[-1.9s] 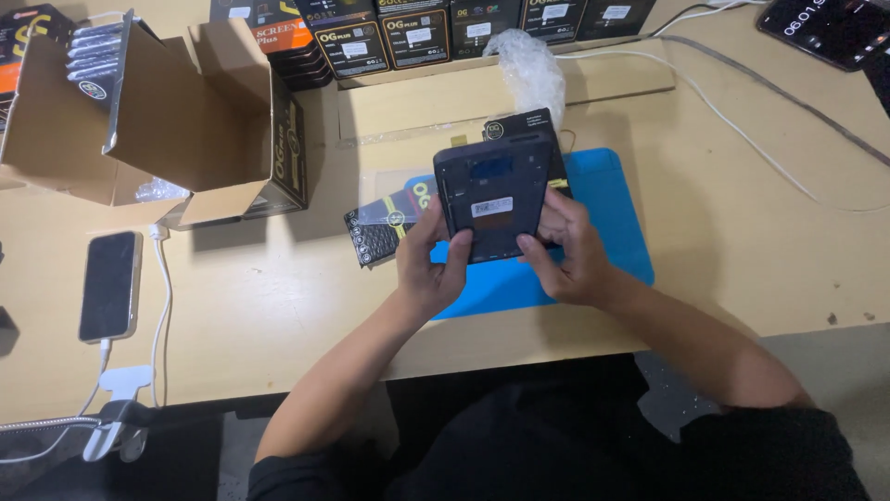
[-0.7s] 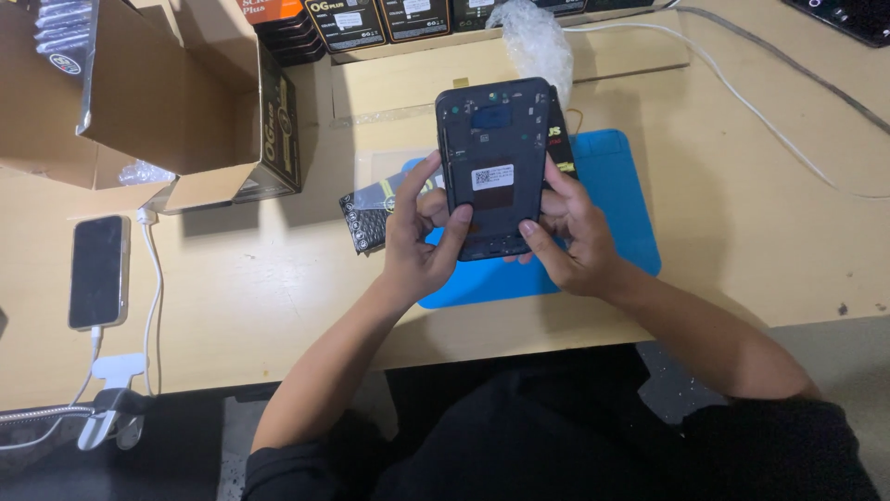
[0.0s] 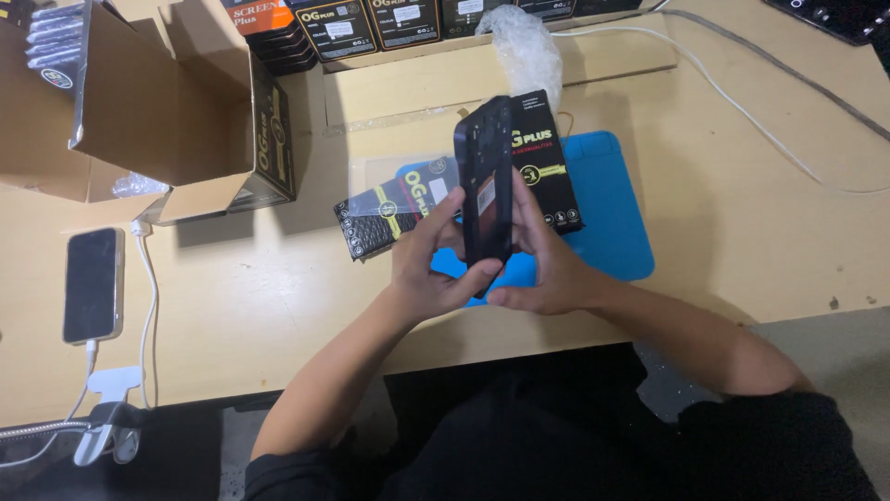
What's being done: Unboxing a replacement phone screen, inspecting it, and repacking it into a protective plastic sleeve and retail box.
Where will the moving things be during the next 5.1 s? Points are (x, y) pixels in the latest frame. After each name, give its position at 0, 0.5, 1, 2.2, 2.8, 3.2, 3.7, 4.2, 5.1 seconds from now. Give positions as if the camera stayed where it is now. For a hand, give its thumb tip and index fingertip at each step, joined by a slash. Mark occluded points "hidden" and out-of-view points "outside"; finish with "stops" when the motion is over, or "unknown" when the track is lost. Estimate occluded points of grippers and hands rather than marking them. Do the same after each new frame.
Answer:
black replacement phone screen: (485, 192) (463, 238) (462, 243) (467, 248) (444, 252) (449, 247) (453, 239) (463, 245) (511, 287)
left hand: (491, 263)/(451, 193) (461, 248)/(433, 145) (458, 247)/(463, 177) (461, 247)/(450, 156) (436, 227)/(439, 156) (446, 233)/(440, 154) (462, 255)/(457, 174) (473, 259)/(479, 181) (517, 336)/(524, 257)
right hand: (485, 295)/(508, 162) (472, 337)/(468, 208) (467, 333)/(460, 214) (471, 333)/(463, 214) (704, 68)/(763, 45) (574, 159)/(571, 120) (463, 321)/(465, 203) (462, 322)/(467, 201) (473, 302)/(487, 212)

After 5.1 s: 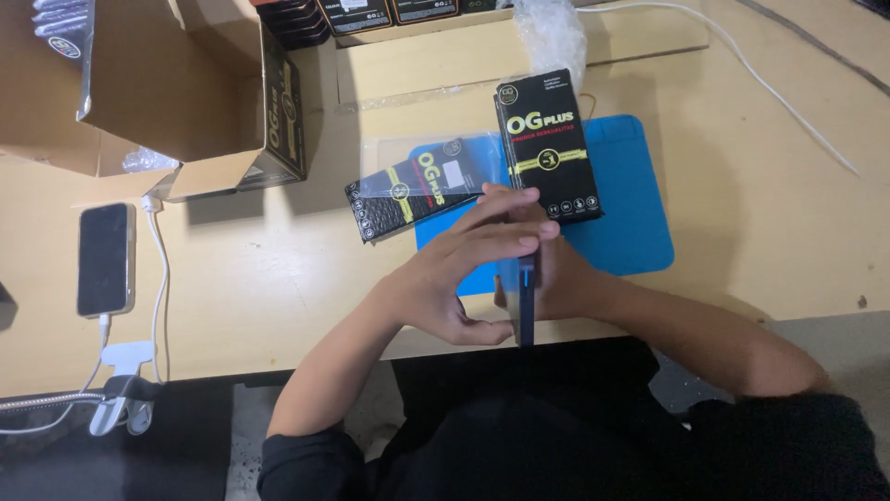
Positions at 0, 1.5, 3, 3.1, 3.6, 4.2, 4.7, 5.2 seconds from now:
black replacement phone screen: (527, 276) (503, 240) (598, 133) (607, 127) (578, 137) (613, 146) (582, 144) (550, 155)
clear plastic sleeve: (431, 166) (431, 166) (431, 166) (438, 169) (425, 184) (500, 261) (493, 279) (497, 286)
left hand: (533, 326)/(545, 245) (430, 207)/(446, 166) (473, 192)/(459, 140) (467, 177)/(456, 150) (429, 170)/(434, 161) (483, 209)/(496, 213) (506, 233)/(495, 231) (513, 237)/(503, 235)
right hand: (486, 289)/(504, 197) (532, 268)/(477, 255) (602, 133)/(615, 95) (632, 113)/(629, 84) (587, 135)/(624, 78) (627, 139)/(697, 61) (596, 140)/(670, 75) (563, 158)/(627, 98)

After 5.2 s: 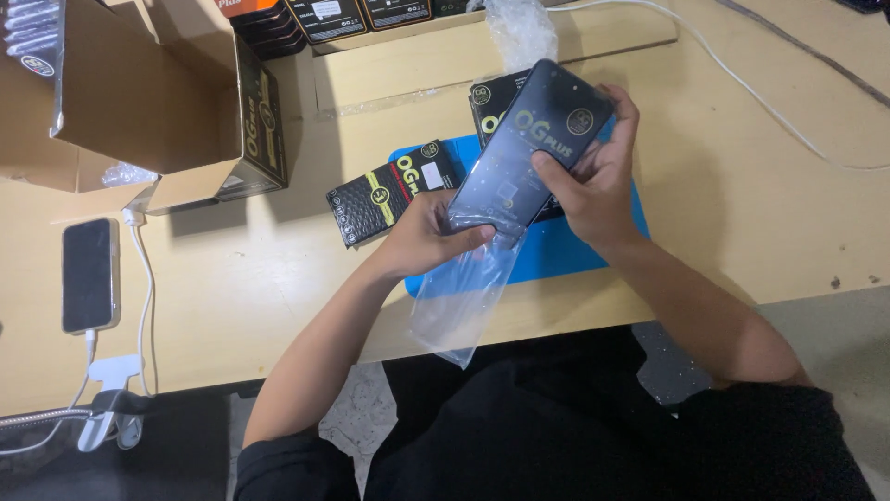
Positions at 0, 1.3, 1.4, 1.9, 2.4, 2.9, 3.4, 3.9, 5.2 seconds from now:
black replacement phone screen: (526, 153) (463, 249) (470, 224) (543, 98) (552, 103) (550, 107) (541, 101) (493, 154) (503, 184)
clear plastic sleeve: (466, 283) (461, 243) (470, 219) (547, 96) (556, 101) (556, 105) (547, 100) (499, 152) (506, 184)
black OG Plus padded pouch: (394, 193) (394, 193) (394, 193) (393, 183) (406, 187) (423, 191) (402, 209) stops
left hand: (493, 235)/(484, 234) (456, 183)/(443, 164) (422, 157)/(419, 145) (439, 198)/(401, 127) (452, 205)/(432, 135) (478, 225)/(445, 134) (480, 219)/(443, 137) (437, 189)/(448, 167) (430, 172)/(449, 158)
right hand: (538, 155)/(596, 94) (491, 211)/(489, 185) (512, 182)/(509, 159) (629, 76)/(637, 73) (645, 68)/(649, 59) (637, 73)/(638, 66) (636, 79)/(638, 77) (573, 109)/(571, 127) (574, 127)/(569, 123)

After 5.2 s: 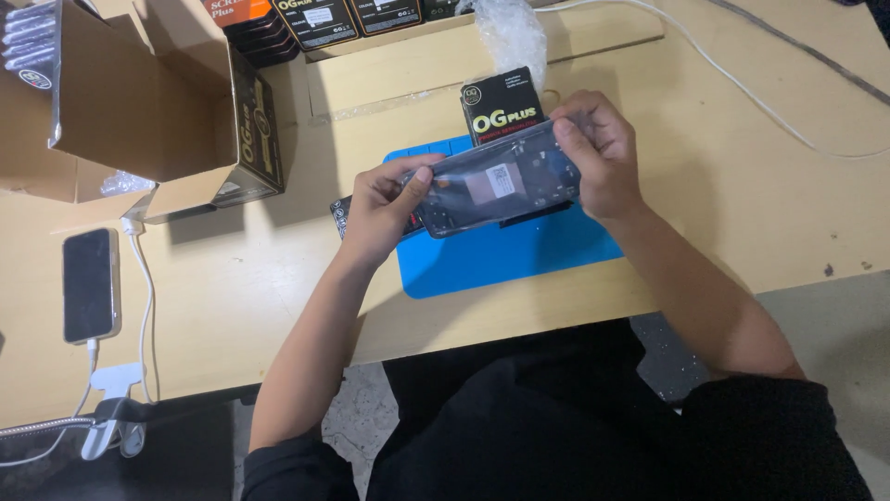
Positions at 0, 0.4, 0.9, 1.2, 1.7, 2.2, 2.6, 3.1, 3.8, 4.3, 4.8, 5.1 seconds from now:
black replacement phone screen: (496, 181) (492, 183) (490, 182) (497, 175) (548, 140) (553, 162) (550, 159) (538, 162) (497, 189) (482, 202) (464, 181) (482, 186)
clear plastic sleeve: (499, 180) (494, 181) (492, 181) (500, 173) (550, 140) (556, 161) (553, 157) (541, 161) (503, 188) (495, 200) (481, 175) (496, 182)
black OG Plus padded pouch: (396, 209) (396, 209) (396, 209) (396, 209) (392, 196) (419, 201) (421, 200) (418, 203) (392, 214) (404, 212) (377, 207) (402, 207)
left hand: (425, 171)/(443, 157) (421, 165)/(434, 156) (423, 167)/(429, 156) (422, 159)/(429, 144) (435, 218)/(420, 159) (461, 235)/(445, 151) (466, 244)/(448, 157) (479, 234)/(449, 147) (469, 230)/(438, 161) (479, 222)/(457, 160) (461, 202)/(425, 146) (478, 212)/(447, 148)
right hand: (564, 123)/(559, 119) (535, 133)/(523, 133) (541, 127)/(522, 131) (541, 127)/(538, 123) (599, 75)/(596, 77) (590, 93)/(588, 97) (591, 88)/(587, 91) (577, 99)/(576, 99) (537, 137)/(531, 140) (523, 157)/(508, 158) (550, 137)/(542, 96) (544, 126)/(551, 175)

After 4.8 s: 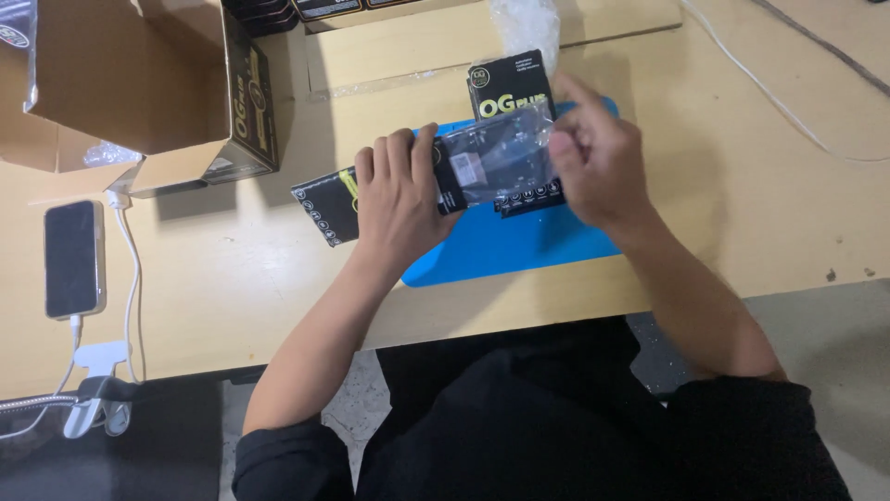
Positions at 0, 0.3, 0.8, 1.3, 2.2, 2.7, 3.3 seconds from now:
black replacement phone screen: (469, 168) (488, 174) (488, 183) (482, 186) (474, 191) (456, 211) hidden
clear plastic sleeve: (487, 163) (502, 171) (502, 180) (493, 185) (514, 190) (514, 212) hidden
black OG Plus padded pouch: (378, 192) (401, 195) (402, 202) (398, 200) (423, 191) (426, 210) (426, 207)
left hand: (463, 191)/(429, 129) (481, 201)/(452, 133) (490, 209)/(457, 142) (478, 209)/(454, 144) (456, 198)/(452, 132) (453, 214)/(464, 163) (465, 206)/(458, 153)
right hand: (562, 126)/(556, 82) (556, 115)/(560, 167) (572, 118)/(586, 177) (569, 124)/(582, 183) (555, 159)/(558, 204) (531, 177)/(526, 221) (511, 174)/(516, 199)

